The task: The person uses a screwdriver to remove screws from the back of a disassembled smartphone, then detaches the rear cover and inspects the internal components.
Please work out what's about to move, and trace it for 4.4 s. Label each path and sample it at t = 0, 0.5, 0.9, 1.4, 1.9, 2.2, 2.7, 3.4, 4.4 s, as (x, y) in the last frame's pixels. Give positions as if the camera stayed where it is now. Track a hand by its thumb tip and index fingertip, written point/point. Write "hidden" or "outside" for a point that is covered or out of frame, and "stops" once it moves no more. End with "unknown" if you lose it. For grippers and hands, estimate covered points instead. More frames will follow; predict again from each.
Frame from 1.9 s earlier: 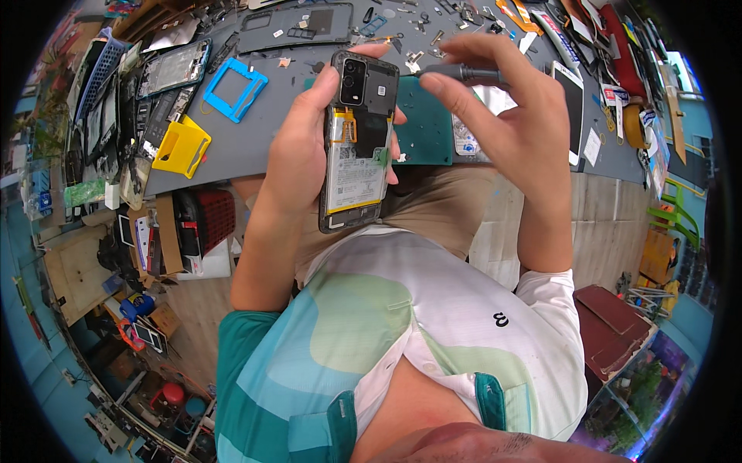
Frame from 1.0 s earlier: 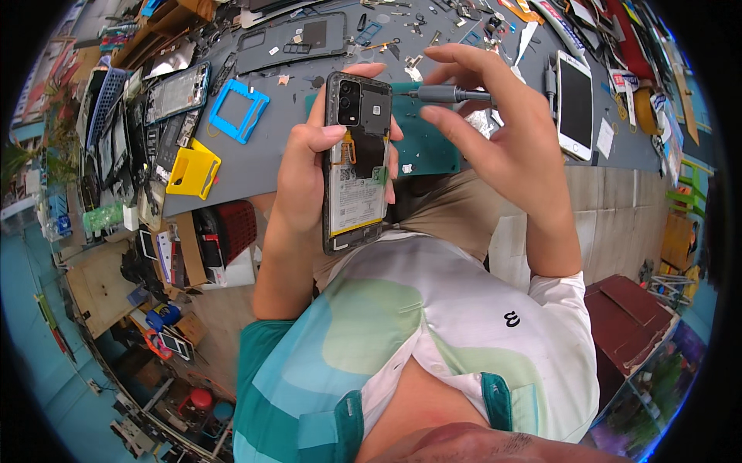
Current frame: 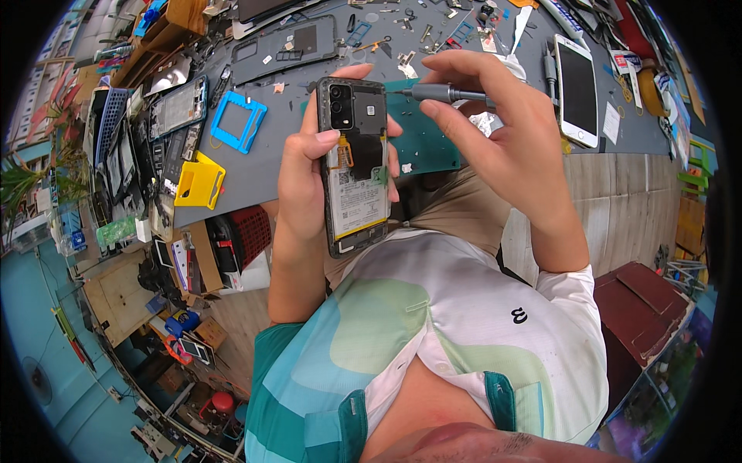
black smartphone with exposed battery: (355, 166) (351, 164) (352, 164) (354, 163) (355, 162) (354, 161) (355, 160) (351, 161) (336, 161)
gray precision screwdriver: (448, 94) (451, 109) (442, 98) (418, 85) (406, 80) (414, 81) (416, 80) (454, 97) (454, 90)
left hand: (328, 133)/(365, 70) (315, 122)/(349, 63) (310, 115)/(352, 66) (296, 106)/(356, 63) (298, 100)/(355, 64) (302, 97)/(359, 61) (302, 98)/(359, 63) (291, 98)/(348, 60) (258, 105)/(324, 59)
right hand: (437, 108)/(433, 63) (445, 121)/(438, 81) (430, 112)/(425, 66) (401, 96)/(394, 62) (387, 95)/(371, 50) (402, 102)/(384, 54) (392, 104)/(385, 51) (443, 111)/(435, 64) (416, 146)/(418, 99)

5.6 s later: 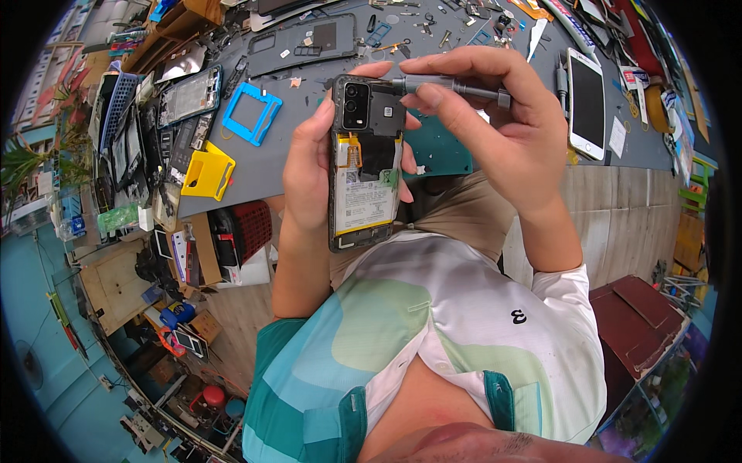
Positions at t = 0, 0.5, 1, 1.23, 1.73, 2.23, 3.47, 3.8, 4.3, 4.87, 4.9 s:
gray precision screwdriver: (450, 88) (450, 81) (445, 83) (448, 84) (456, 88) (458, 86) (432, 73) (421, 66) (431, 68) stops
left hand: (317, 99)/(381, 68) (328, 100)/(386, 69) (336, 101)/(390, 71) (337, 101)/(390, 71) (337, 100)/(390, 71) (332, 99)/(387, 68) stops
right hand: (438, 95)/(437, 61) (434, 84)/(435, 51) (425, 99)/(419, 51) (432, 104)/(427, 52) (431, 104)/(429, 52) (442, 102)/(438, 46) (410, 84)/(409, 45) (405, 85)/(402, 41) (409, 83)/(394, 31) stops

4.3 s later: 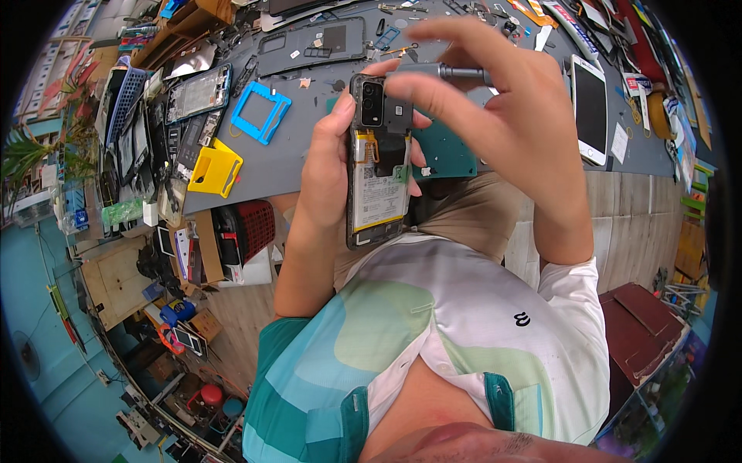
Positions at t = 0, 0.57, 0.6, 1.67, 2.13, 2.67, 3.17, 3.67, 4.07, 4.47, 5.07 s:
gray precision screwdriver: (438, 72) (437, 73) (437, 74) (443, 74) (441, 73) (443, 71) (441, 73) (467, 111) (475, 109) (427, 90) (429, 81)
right hand: (417, 86)/(404, 36) (415, 92)/(404, 41) (416, 91)/(405, 40) (425, 89)/(414, 45) (421, 91)/(413, 44) (430, 87)/(413, 29) (424, 87)/(409, 32) (465, 124)/(453, 80) (465, 120)/(454, 73) (407, 104)/(397, 54) (402, 87)/(401, 58)

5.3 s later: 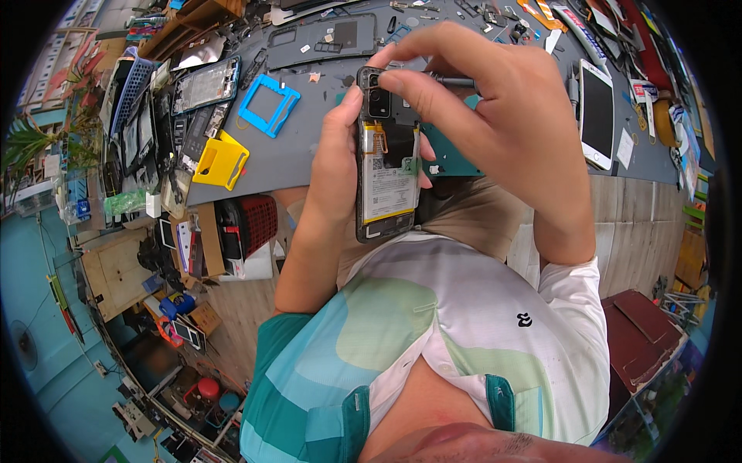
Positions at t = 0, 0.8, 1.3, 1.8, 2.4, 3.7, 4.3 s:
gray precision screwdriver: (441, 81) (424, 82) (435, 83) (432, 84) (440, 87) (459, 85) (498, 124)
left hand: (352, 93)/(393, 68) (357, 87)/(396, 60) (357, 89)/(400, 63) (356, 88)/(398, 55) (355, 86)/(394, 57) stops
right hand: (400, 83)/(394, 59) (407, 103)/(399, 19) (417, 106)/(403, 42) (424, 106)/(407, 41) (428, 107)/(416, 42) (449, 99)/(440, 46) (484, 131)/(482, 95)

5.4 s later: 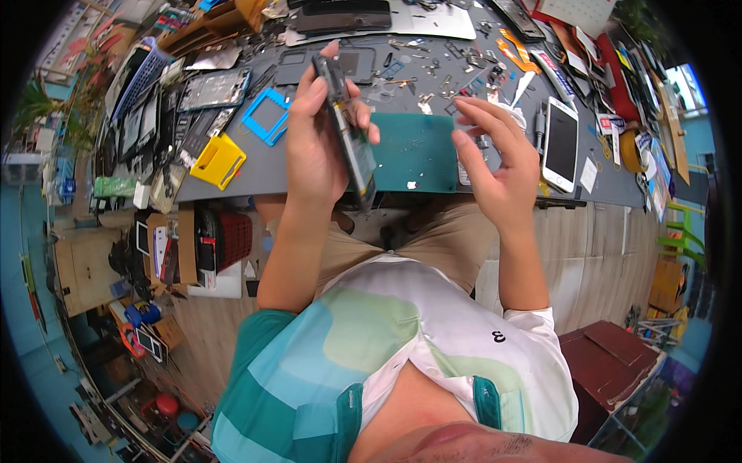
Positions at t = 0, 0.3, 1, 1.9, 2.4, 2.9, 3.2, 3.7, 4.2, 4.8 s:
black smartphone with exposed battery: (345, 130) (362, 118) (366, 116) (365, 107) (362, 107) (363, 105) (363, 104) (391, 111) (396, 116) (403, 120)
left hand: (304, 82)/(333, 49) (348, 77)/(322, 34) (376, 85)/(336, 36) (385, 76)/(342, 38) (362, 66)/(329, 40) (356, 64)/(329, 43) (362, 62)/(334, 39) (405, 116)/(385, 37) (412, 136)/(398, 43) (418, 139)/(416, 50)
right hand: (458, 137)/(462, 106) (398, 138)/(388, 100) (399, 134)/(391, 116) (399, 145)/(382, 101) (407, 172)/(378, 98) (403, 171)/(384, 102) (409, 168)/(390, 100) (424, 119)/(418, 73) (433, 112)/(427, 65) (445, 89)/(432, 72)

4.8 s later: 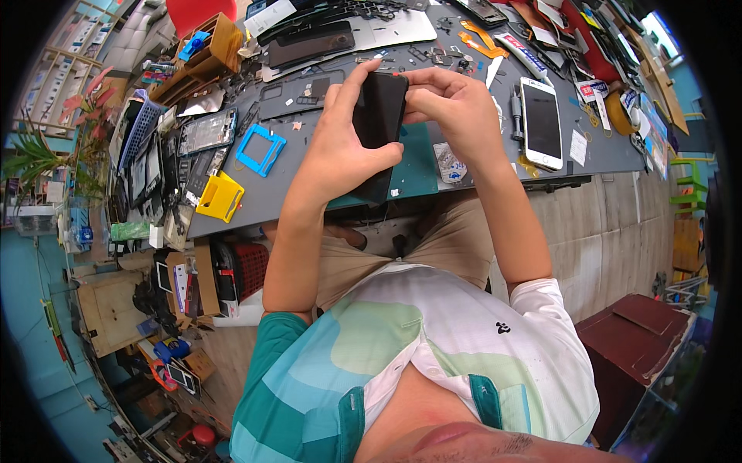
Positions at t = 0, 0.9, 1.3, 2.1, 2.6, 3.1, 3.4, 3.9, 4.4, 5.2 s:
black smartphone with exposed battery: (377, 133) (382, 130) (391, 133) (374, 127) (369, 126) (364, 128) (359, 123) (338, 124) (330, 133) (321, 148)
left hand: (394, 148)/(376, 64) (372, 161)/(406, 82) (377, 166)/(412, 75) (378, 156)/(399, 65) (372, 152)/(379, 52) (369, 141)/(369, 60) (364, 132)/(363, 53) (337, 111)/(295, 70) (319, 116)/(285, 90) (299, 138)/(287, 96)
right hand: (410, 95)/(397, 81) (426, 111)/(409, 103) (425, 109)/(408, 103) (424, 105)/(401, 87) (420, 91)/(396, 81) (405, 76)/(389, 76) (400, 71)/(387, 69) (392, 180)/(380, 142) (379, 181)/(361, 138) (378, 184)/(363, 133)

